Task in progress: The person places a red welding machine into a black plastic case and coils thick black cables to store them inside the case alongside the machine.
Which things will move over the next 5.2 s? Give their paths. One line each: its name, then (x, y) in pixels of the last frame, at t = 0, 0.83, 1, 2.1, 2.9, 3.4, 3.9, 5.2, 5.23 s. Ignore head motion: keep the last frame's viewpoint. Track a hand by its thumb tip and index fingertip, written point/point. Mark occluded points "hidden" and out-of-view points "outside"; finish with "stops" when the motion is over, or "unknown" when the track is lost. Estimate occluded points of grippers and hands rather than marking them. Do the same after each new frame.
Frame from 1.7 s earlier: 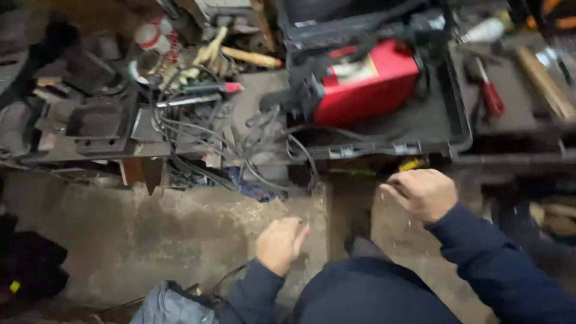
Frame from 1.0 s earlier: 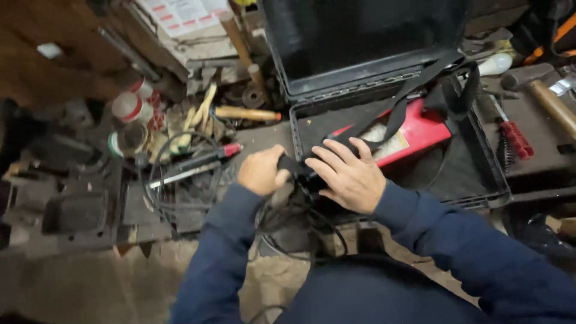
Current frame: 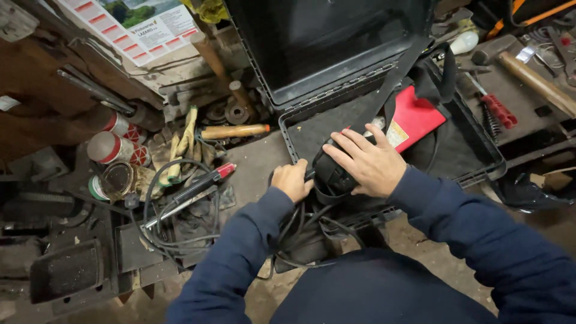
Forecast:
red welding machine: (385, 137) (383, 137) (384, 137) (400, 149) (397, 152) (395, 149) (398, 153) (393, 155) (393, 155)
black cable with red-tipped electrode holder: (212, 202) (212, 202) (212, 202) (212, 202) (290, 218) (292, 221) (289, 219) (287, 230) (287, 230)
black cable with metal ground clamp: (295, 216) (293, 226) (294, 227) (306, 221) (289, 256) stops
left hand: (311, 180)/(301, 169) (312, 184)/(302, 175) (314, 184)/(304, 182) (318, 186)/(313, 177) (318, 190)/(307, 181) (312, 187)/(304, 186) (316, 193)/(304, 182) stops
right hand: (356, 192)/(325, 146) (348, 174)/(320, 153) (349, 177)/(322, 156) (364, 189)/(338, 170) (372, 203)/(341, 168) (369, 205)/(341, 170) (370, 204)/(346, 166) (368, 200)/(349, 161) (368, 200)/(348, 161)

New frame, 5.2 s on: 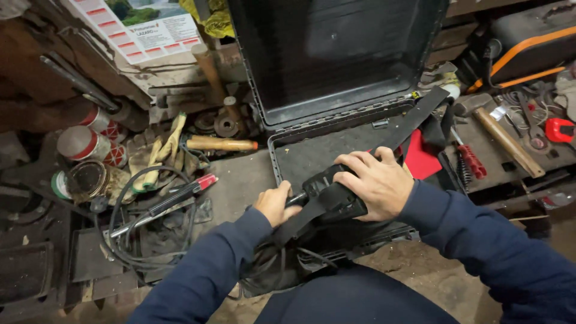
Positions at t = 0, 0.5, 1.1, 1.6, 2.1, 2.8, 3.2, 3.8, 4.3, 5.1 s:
thick black power cord with plug: (311, 255) (311, 255) (311, 255) (306, 256) (294, 303) outside (332, 238) (308, 283) (223, 195) (242, 185)
black cable with red-tipped electrode holder: (265, 238) (260, 229) (209, 218) (198, 232) stops
left hand: (299, 208)/(289, 193) (287, 199)/(278, 198) (220, 217)/(213, 196) (295, 273)/(273, 257) (227, 307)/(215, 296) (259, 309)/(259, 302) (168, 279)/(155, 267) (140, 257)/(112, 260) (119, 269)/(113, 267) (142, 275)/(131, 275)
right hand: (351, 217)/(337, 177) (354, 215)/(340, 176) (325, 216)/(305, 180) (327, 258)/(315, 240) (316, 275)/(313, 259) outside (408, 273)/(411, 286) outside (249, 189)/(253, 165) unknown

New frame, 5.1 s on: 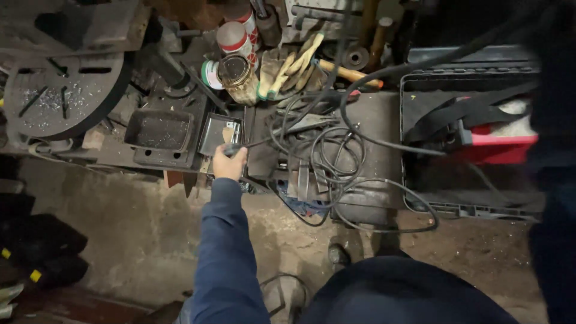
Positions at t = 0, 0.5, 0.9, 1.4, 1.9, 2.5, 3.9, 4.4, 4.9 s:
red welding machine: (500, 137) (500, 137) (500, 137) (534, 128) (532, 134) (480, 164) (465, 125) (472, 118) (472, 118)
thick black power cord with plug: (360, 95) (424, 173) (477, 237) (546, 321) outside outside stops
left hand: (242, 147)/(234, 144) (409, 137)/(383, 85) (448, 145)/(440, 136) (510, 142)/(513, 85) (533, 157)/(529, 97) (417, 147)/(412, 154) (419, 114)/(402, 102) (520, 162)/(515, 141) (531, 198)/(516, 174)

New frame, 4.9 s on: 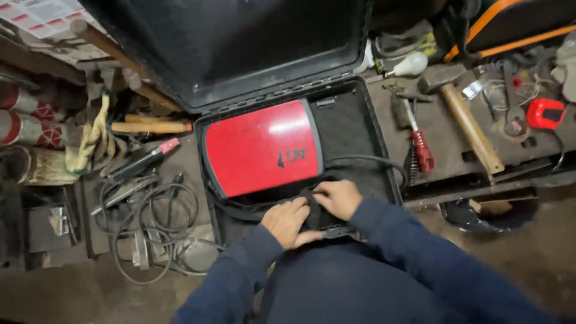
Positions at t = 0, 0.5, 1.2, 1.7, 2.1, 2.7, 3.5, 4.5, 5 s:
thick black power cord with plug: (378, 161) (400, 173) (377, 263) (408, 266) outside outside outside outside outside
left hand: (314, 236)/(302, 212) (284, 217)/(284, 211) (391, 304)/(376, 259) (393, 283)/(401, 284) outside outside outside outside outside
right hand: (314, 202)/(317, 196) (407, 192)/(422, 173) (375, 238)/(386, 223) (376, 309)/(381, 308) outside outside outside outside outside

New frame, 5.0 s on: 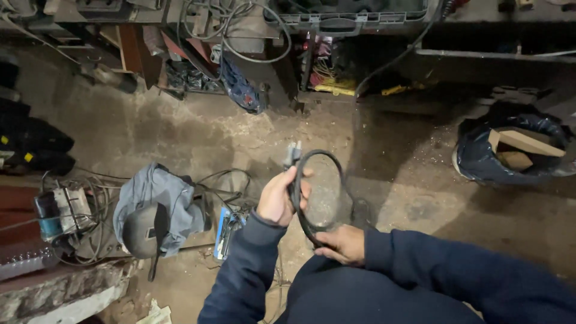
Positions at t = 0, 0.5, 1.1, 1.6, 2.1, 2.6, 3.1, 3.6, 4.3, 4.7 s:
thick black power cord with plug: (320, 198) (273, 223) (279, 157) (255, 53) (291, 24) outside outside outside outside outside
left hand: (286, 169)/(307, 173) (215, 261)/(227, 260) (246, 168)/(257, 173) (223, 20)/(237, 15) outside outside (370, 9)/outside outside outside outside
right hand: (319, 251)/(323, 245) (360, 178)/(360, 177) (292, 120)/(297, 121) (335, 103)/(332, 90) (423, 70)/(428, 68) outside outside outside outside outside

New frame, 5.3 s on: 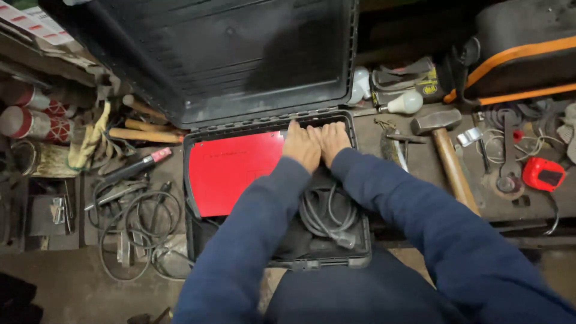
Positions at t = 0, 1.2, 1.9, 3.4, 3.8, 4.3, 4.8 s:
thick black power cord with plug: (327, 193) (325, 194) (327, 199) (332, 203) (332, 203) (324, 201) (343, 191)
left hand: (313, 147)/(309, 139) (299, 205)/(304, 216) (309, 210)/(308, 220) (272, 283)/(268, 281) (203, 286)/(199, 284) (293, 227)/(300, 209) (314, 193)/(310, 189)
right hand: (322, 139)/(320, 129) (297, 144)/(317, 140) (295, 161)/(295, 142) (309, 208)/(308, 196) (328, 164)/(354, 148) (322, 185)/(303, 171) (331, 196)/(323, 174)

